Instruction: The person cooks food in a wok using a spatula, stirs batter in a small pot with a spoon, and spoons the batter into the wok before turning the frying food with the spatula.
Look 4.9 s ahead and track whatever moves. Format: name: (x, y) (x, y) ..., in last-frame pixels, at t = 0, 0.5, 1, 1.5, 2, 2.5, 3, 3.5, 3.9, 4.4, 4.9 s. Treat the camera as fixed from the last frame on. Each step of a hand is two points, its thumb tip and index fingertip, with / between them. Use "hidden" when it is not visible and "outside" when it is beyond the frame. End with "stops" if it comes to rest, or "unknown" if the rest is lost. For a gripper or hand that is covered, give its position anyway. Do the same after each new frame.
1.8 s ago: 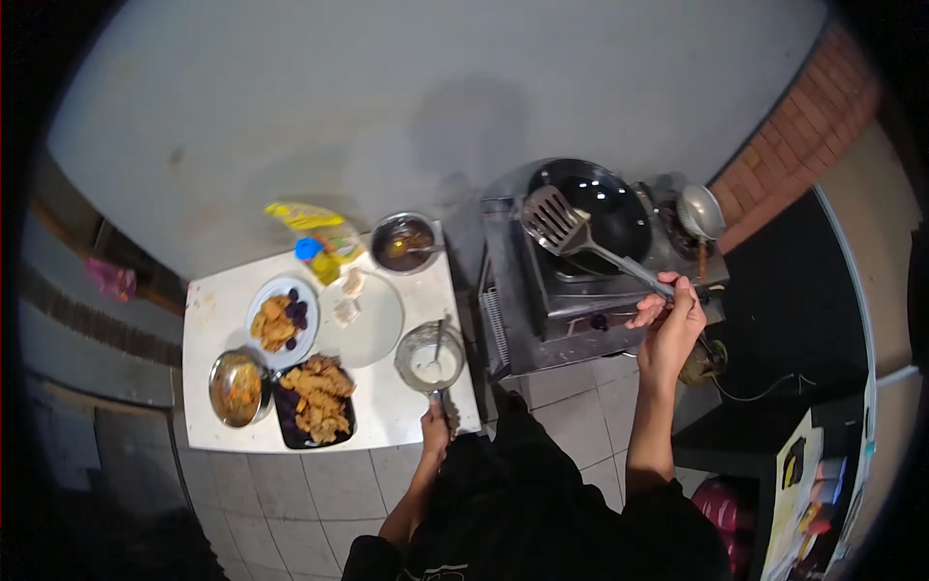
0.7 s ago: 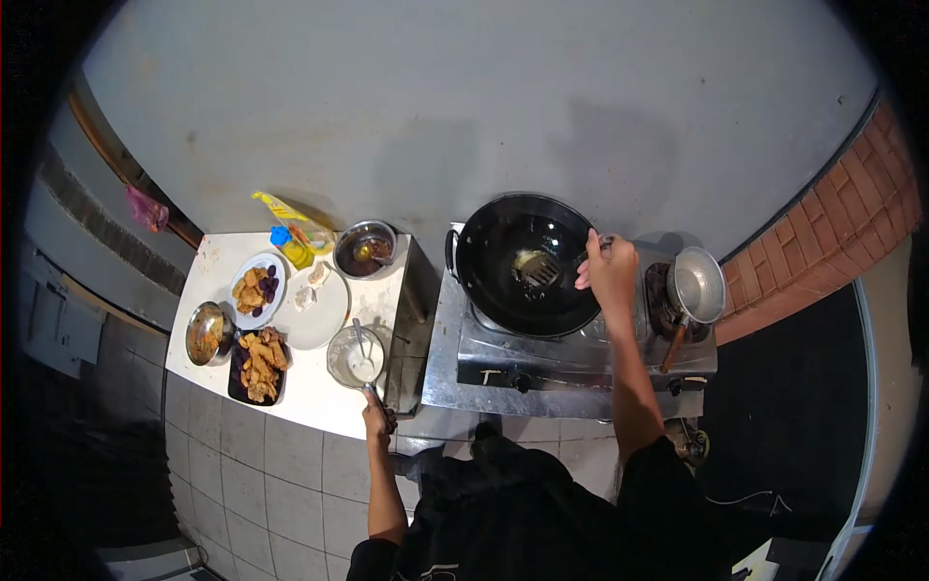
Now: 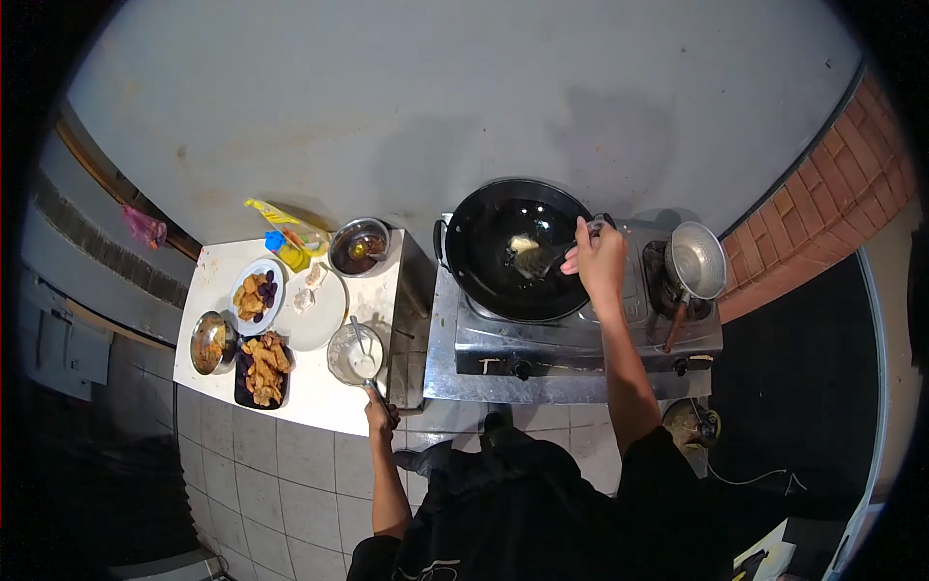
slotted metal spatula: (557, 253) (567, 244) (563, 260) (558, 254) (563, 243) (570, 259) (563, 256) (569, 246) (570, 244) (577, 256) (573, 259)

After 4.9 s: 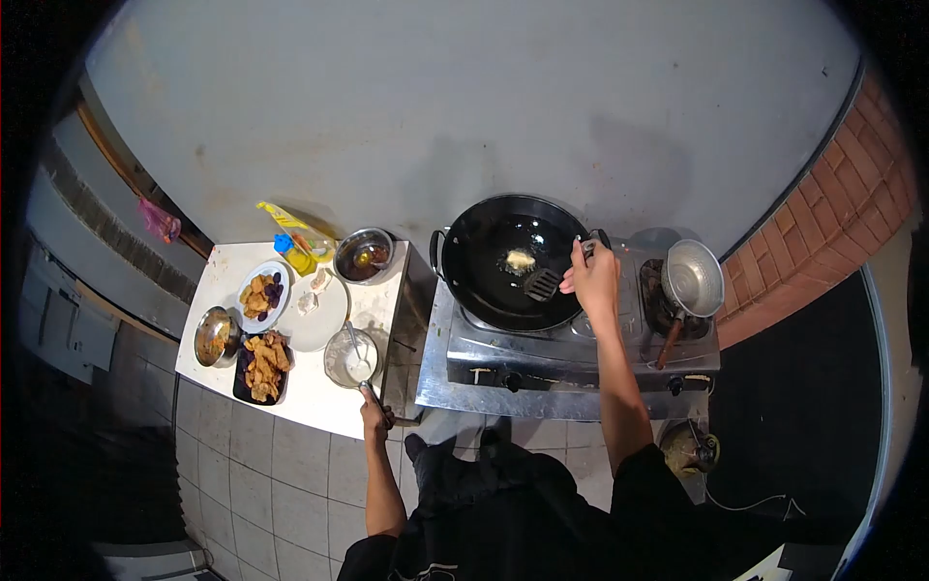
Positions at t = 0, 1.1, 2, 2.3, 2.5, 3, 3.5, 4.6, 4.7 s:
slotted metal spatula: (560, 270) (561, 265) (549, 260) (536, 246) (529, 232) (538, 254) (557, 267) (551, 282) (551, 283)
small battered food piece: (520, 261) (520, 261) (512, 256) (498, 246) (496, 257) (506, 264) (521, 280) stops
right hand: (575, 241)/(575, 259) (577, 235)/(576, 252) (564, 234)/(563, 248) (554, 219)/(552, 231) (540, 213)/(540, 222) (567, 230)/(563, 240) (587, 247)/(582, 256) (577, 270)/(574, 281) (578, 270)/(573, 281)

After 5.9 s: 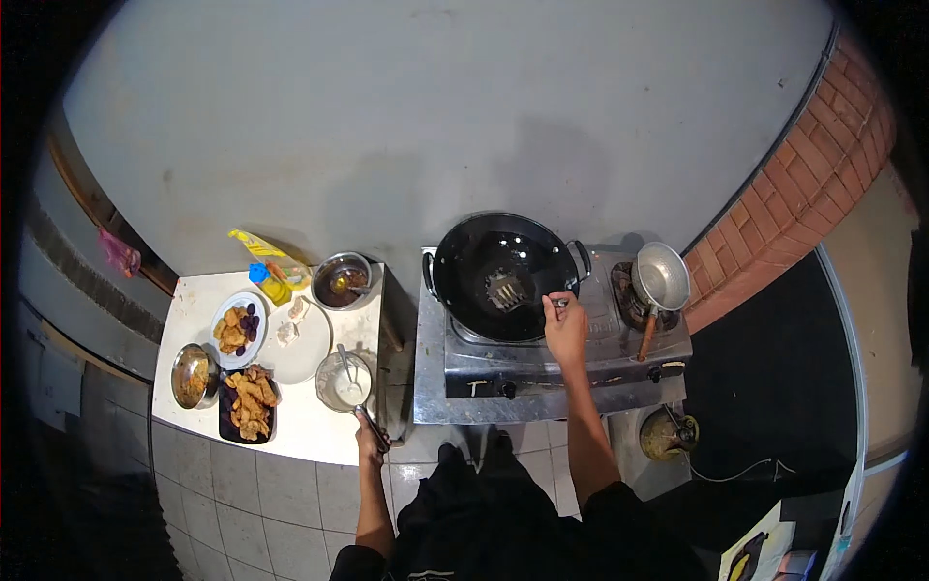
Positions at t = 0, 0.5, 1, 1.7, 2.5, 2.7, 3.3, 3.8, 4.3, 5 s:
left hand: (356, 411)/(376, 428) (426, 414)/(415, 405) (657, 490)/(648, 482) (647, 520)/(637, 509) (648, 530)/(642, 496) (645, 530)/(643, 496) (636, 529)/(638, 502) (643, 522)/(647, 500) (638, 516)/(644, 493) (619, 528)/(629, 492)
right hand: (547, 298)/(554, 300) (547, 292)/(558, 291) (566, 305)/(580, 300) (558, 298)/(570, 287) (558, 296)/(567, 280) (556, 296)/(566, 282) (556, 296)/(570, 283) (555, 294)/(568, 282) (567, 293)/(564, 281) (553, 290)/(568, 280)

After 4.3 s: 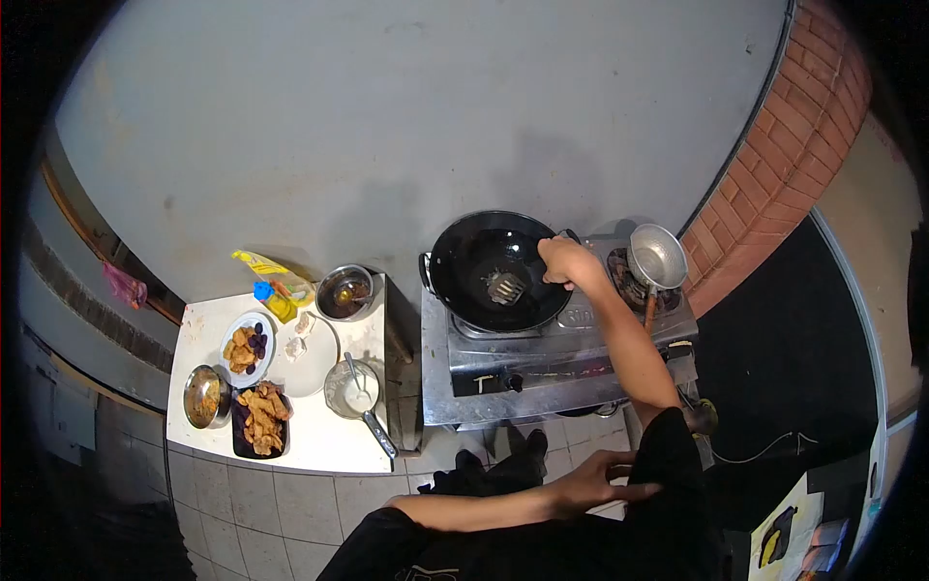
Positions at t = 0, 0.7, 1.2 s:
left hand: (653, 488)/(658, 466) (633, 502)/(642, 466) (464, 395)/(461, 386)
right hand: (559, 276)/(555, 265) (545, 274)/(559, 263) (542, 262)/(552, 265)

